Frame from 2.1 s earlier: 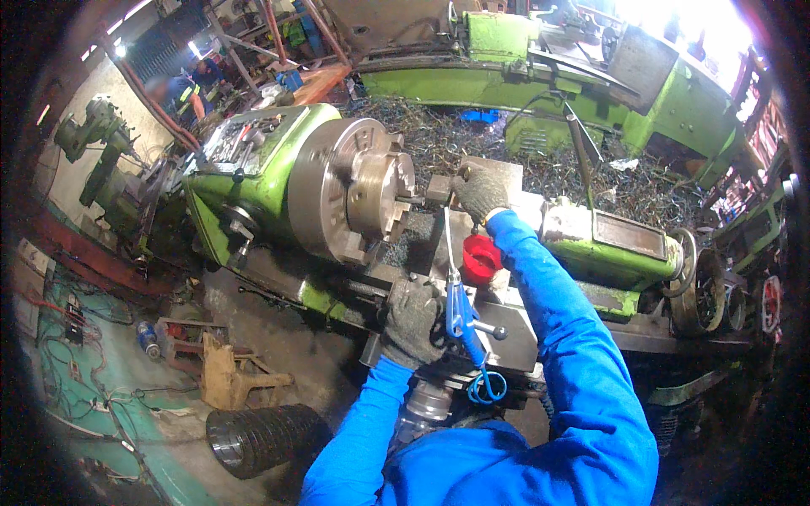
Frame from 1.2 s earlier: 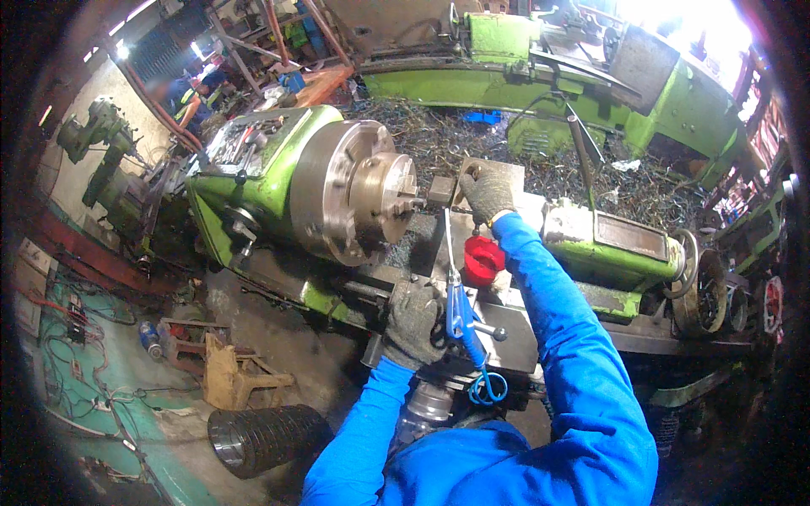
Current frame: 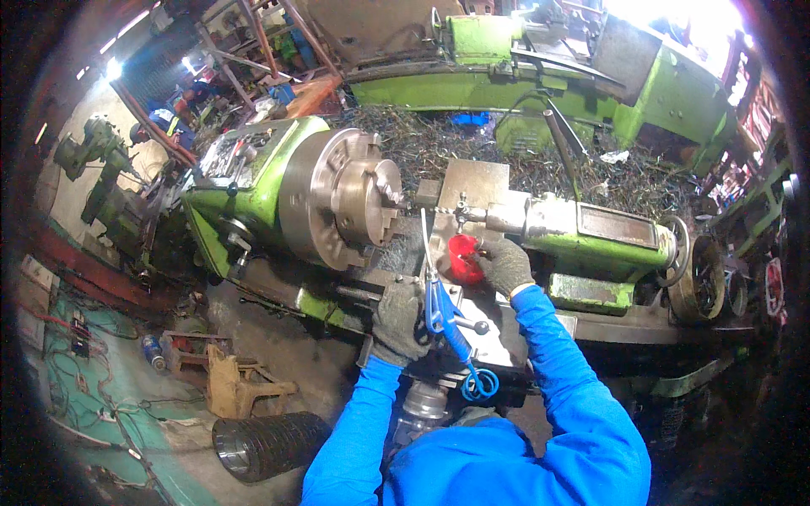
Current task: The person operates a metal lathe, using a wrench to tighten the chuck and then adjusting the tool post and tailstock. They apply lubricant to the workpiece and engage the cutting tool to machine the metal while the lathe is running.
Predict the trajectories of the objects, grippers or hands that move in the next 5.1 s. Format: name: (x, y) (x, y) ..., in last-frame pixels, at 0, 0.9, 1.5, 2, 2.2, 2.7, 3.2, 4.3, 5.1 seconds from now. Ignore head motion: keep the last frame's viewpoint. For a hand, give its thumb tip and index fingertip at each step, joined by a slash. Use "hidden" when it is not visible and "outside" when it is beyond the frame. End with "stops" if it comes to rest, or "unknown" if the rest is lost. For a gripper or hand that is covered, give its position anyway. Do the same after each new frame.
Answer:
small red-handled brush: (472, 257) (489, 252) (514, 254) (460, 186) (448, 188) (446, 192) (433, 188) (424, 201) (424, 197)
right hand: (476, 258)/(479, 249) (500, 260)/(500, 251) (548, 248)/(547, 251) (473, 172)/(476, 172) (455, 172)/(460, 171) (452, 173)/(457, 174) (436, 170)/(443, 172) (434, 183)/(442, 189) (436, 181)/(441, 189)

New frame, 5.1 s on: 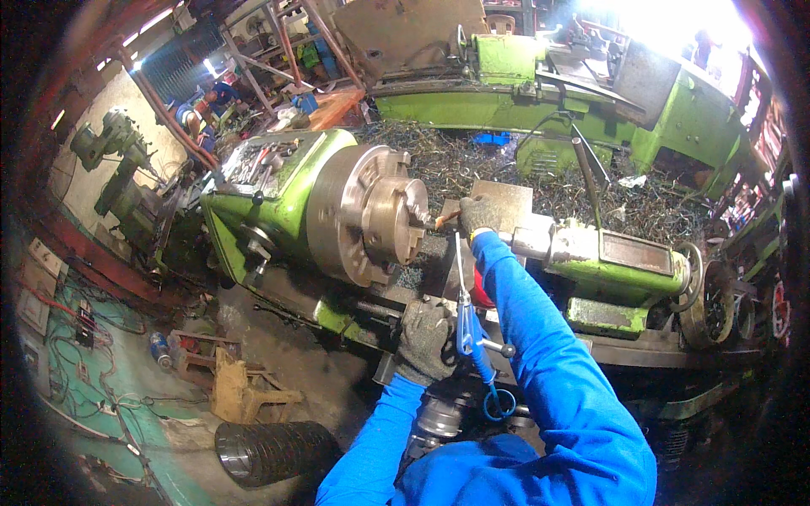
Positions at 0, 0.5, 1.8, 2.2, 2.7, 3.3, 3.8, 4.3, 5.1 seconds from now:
small red-handled brush: (449, 218) (469, 200) (515, 276) (510, 288) stops
left hand: (456, 349)/(451, 321) (460, 353)/(452, 323) (468, 341)/(463, 319) (464, 338)/(454, 320) (438, 321)/(426, 299) (407, 323)/(402, 316) (413, 326)/(403, 315) (423, 322)/(413, 318) (454, 341)/(452, 310)
right hand: (462, 202)/(466, 210) (482, 190)/(487, 189) (541, 280)/(554, 278) (605, 394)/(613, 391) (661, 321)/(668, 309) (655, 314)/(659, 301) (693, 267)/(691, 266) (671, 303)/(672, 295) (708, 264)/(693, 263)

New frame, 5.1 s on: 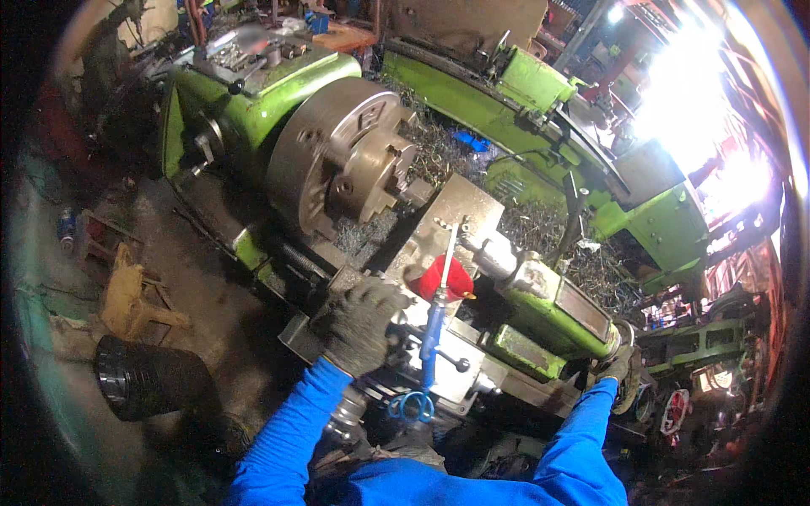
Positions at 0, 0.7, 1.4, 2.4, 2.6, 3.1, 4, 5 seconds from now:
tailstock handwheel: (620, 348) (617, 347) (608, 339) (605, 344) (608, 349) (613, 349) (612, 346) (608, 336)
left hand: (392, 332)/(404, 298) (396, 333)/(396, 303) (437, 277)/(456, 250) (416, 273)/(412, 243) (394, 318)/(389, 284) (407, 340)/(397, 306) (409, 342)/(395, 305) (414, 346)/(399, 298)
right hand: (631, 346)/(617, 339) (623, 354)/(614, 349) (608, 341)/(599, 344) (603, 341)/(595, 337) (610, 343)/(604, 337) (626, 353)/(611, 345) (624, 351)/(610, 344) (619, 348)/(615, 343)

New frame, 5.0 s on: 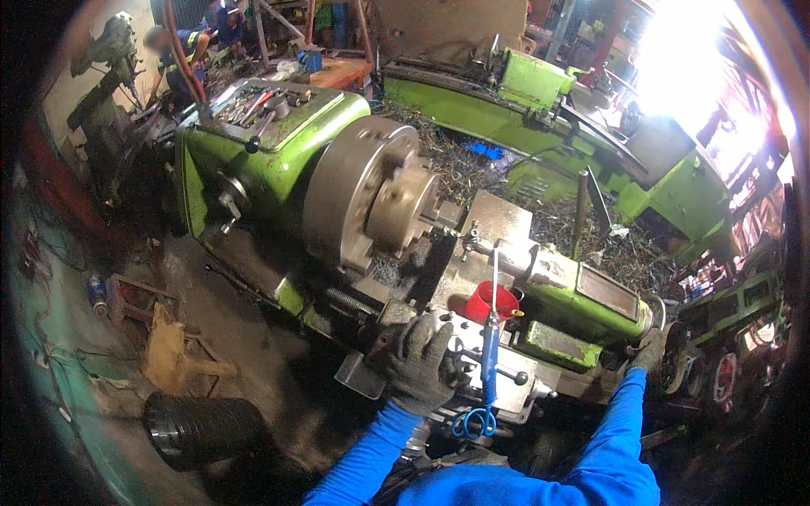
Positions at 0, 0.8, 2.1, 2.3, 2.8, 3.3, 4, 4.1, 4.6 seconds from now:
left hand: (470, 366)/(450, 324) (444, 354)/(441, 315) (464, 351)/(449, 305) (456, 349)/(441, 303) (326, 416)/(321, 406) (308, 410)/(309, 409) (314, 389)/(311, 382) (306, 363)/(304, 358) (314, 347)/(306, 333)
right hand: (663, 329)/(660, 325) (637, 336)/(643, 338) (517, 449)/(521, 442) (476, 466)/(482, 454) (485, 445)/(494, 432) (462, 454)/(467, 447) (423, 480)/(431, 474) (428, 482)/(437, 477) (483, 422)/(526, 408)

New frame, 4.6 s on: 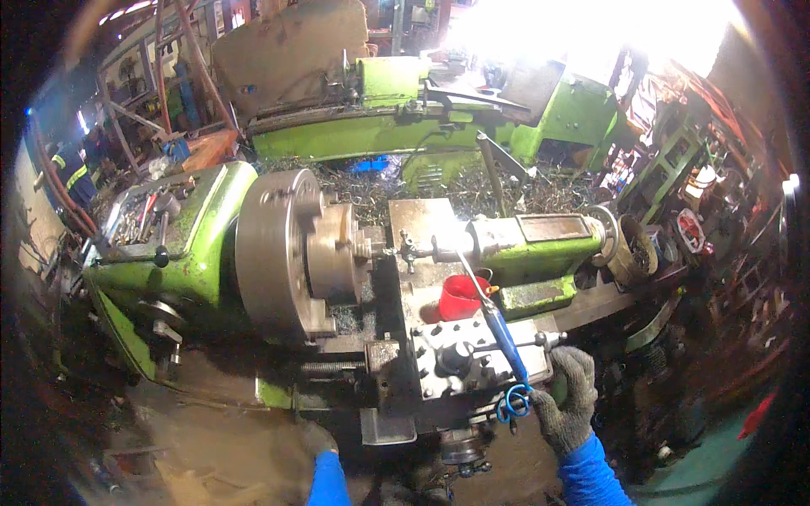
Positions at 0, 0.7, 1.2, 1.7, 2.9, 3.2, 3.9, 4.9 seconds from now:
small red-handled brush: (491, 290) (491, 290) (491, 290) (491, 290) (491, 290) (476, 290) (455, 291) (501, 235)
blue air blow gun: (500, 331) (553, 314) (447, 253) (414, 285) (497, 331) stops
bent metal control lever: hidden (304, 416) (302, 419) (304, 419) (305, 420) (303, 418) (288, 402) (303, 412)
left hand: (318, 426)/(302, 419) (336, 441)/(314, 436) (338, 439)/(321, 441) (340, 461)/(324, 464) (321, 433)/(321, 437) (315, 434)/(321, 436) (282, 406)/(290, 406) (311, 429)/(318, 435)
right hand: (527, 391)/(554, 354) (538, 319)/(544, 293) (450, 271)/(453, 245) (413, 301)/(421, 279) (523, 311)/(527, 271) (482, 287)/(489, 277) (463, 289)/(467, 282) (528, 225)/(526, 224)

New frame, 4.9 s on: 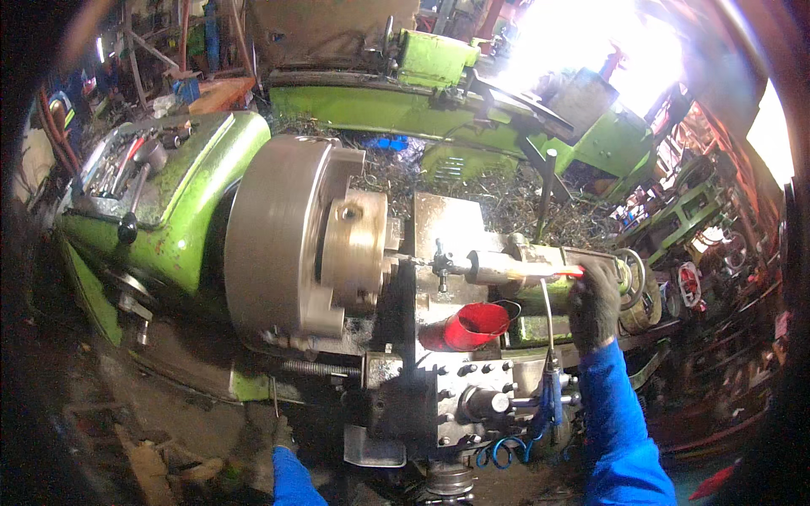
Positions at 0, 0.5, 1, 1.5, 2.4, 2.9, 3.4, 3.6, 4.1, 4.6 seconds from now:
small red-handled brush: (553, 269) (414, 241) (418, 249) (422, 251) hidden hidden hidden hidden hidden hidden
bent metal control lever: (276, 400) (259, 393) (260, 398) (264, 393) (259, 398) (167, 388) stops
left hand: (282, 419)/(288, 425) (246, 399)/(257, 399) (250, 398)/(257, 399) (254, 395)/(257, 389) (246, 400)/(253, 392) (295, 476)/(291, 471) (323, 482)/(319, 480) (326, 480)/(324, 478) (313, 475)/(310, 472) (308, 470)/(308, 465)
right hand: (578, 262)/(574, 260) (437, 209)/(443, 208) (425, 230)/(432, 229) (432, 229)/(438, 229) (545, 287)/(537, 293) (539, 331)/(537, 323) (512, 332)/(507, 319) (513, 339)/(514, 320) (527, 333)/(526, 321) (530, 330)/(534, 323)

